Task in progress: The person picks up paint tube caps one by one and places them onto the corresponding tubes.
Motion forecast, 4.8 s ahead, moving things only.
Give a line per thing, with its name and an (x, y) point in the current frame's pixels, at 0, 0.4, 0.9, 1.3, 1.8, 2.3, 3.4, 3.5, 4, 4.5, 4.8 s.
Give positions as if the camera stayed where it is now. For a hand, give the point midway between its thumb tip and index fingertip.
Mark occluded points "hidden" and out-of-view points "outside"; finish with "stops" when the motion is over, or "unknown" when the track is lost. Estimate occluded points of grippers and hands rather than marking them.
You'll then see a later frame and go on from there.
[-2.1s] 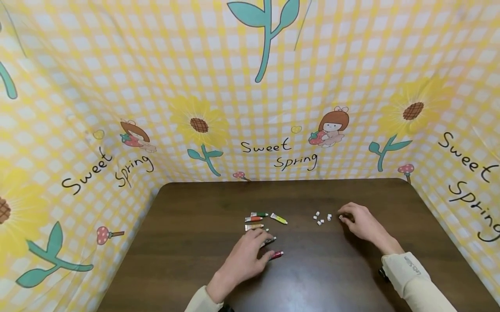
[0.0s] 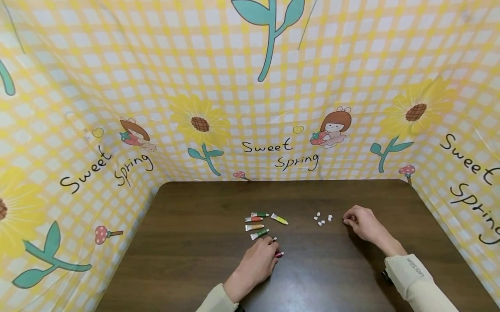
red paint tube: (277, 256) (278, 255) (277, 252) (277, 247) (277, 240) (276, 236) (279, 233) (279, 233) (281, 235) stops
small white cap: (344, 219) (344, 219) (341, 224) (335, 228) (328, 229) (320, 228) (303, 230) (302, 230) (300, 233) (298, 235) (296, 236)
left hand: (268, 254) (268, 256) (268, 252) (269, 247) (271, 239) (270, 235) (274, 232) (275, 232) (277, 234) stops
right hand: (334, 220) (334, 219) (330, 223) (324, 227) (317, 227) (309, 228) (293, 229) (293, 229) (290, 231) (287, 234) (287, 234)

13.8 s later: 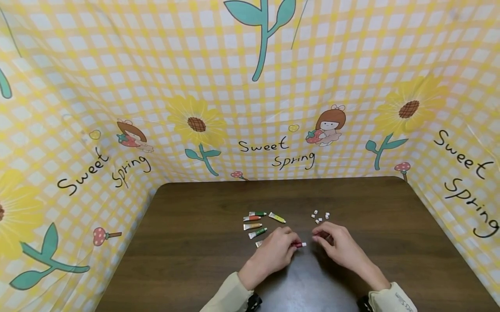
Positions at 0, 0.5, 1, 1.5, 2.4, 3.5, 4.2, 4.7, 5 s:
red paint tube: (298, 245) (300, 252) (300, 256) stops
dark brown paint tube: (260, 244) (260, 244) (260, 244) (260, 244) (260, 244) hidden (271, 238) stops
small white cap: (304, 244) (307, 252) stops
left hand: (289, 243) (291, 251) (290, 255) (291, 256) (290, 250) (275, 241) (264, 237) (259, 239) (257, 240)
right hand: (304, 235) (305, 233) (307, 231) (309, 227) (307, 221) (306, 220) (308, 222) stops

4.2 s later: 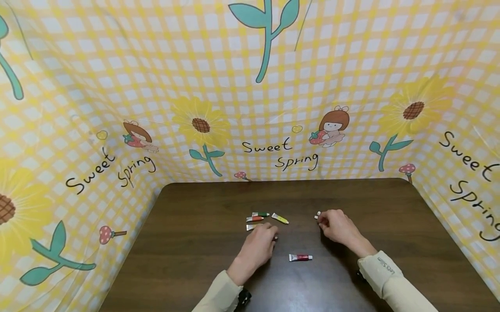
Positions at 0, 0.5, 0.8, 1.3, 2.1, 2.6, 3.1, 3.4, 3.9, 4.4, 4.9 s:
small white cap: (320, 223) (320, 223) (321, 225) (322, 226) (325, 227) (323, 225) (319, 225) (315, 223) (314, 224) (310, 225) (306, 225)
right hand: (311, 223) (311, 224) (313, 225) (313, 226) (315, 226) (314, 224) (309, 224) (305, 223) (303, 223) (300, 224) (297, 226)

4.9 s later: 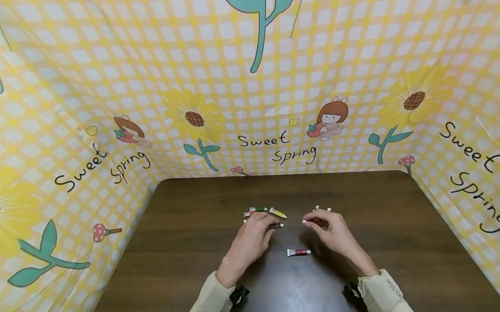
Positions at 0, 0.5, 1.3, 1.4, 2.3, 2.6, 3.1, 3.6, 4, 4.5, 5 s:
dark brown paint tube: (275, 226) (278, 227) (280, 227) (280, 227) (283, 230) stops
small white cap: (304, 221) (301, 223) (297, 225) (296, 226) (291, 229) stops
left hand: (269, 225) (271, 225) (273, 226) (274, 226) (277, 229) stops
right hand: (295, 222) (291, 223) (287, 225) (287, 225) (284, 228) stops

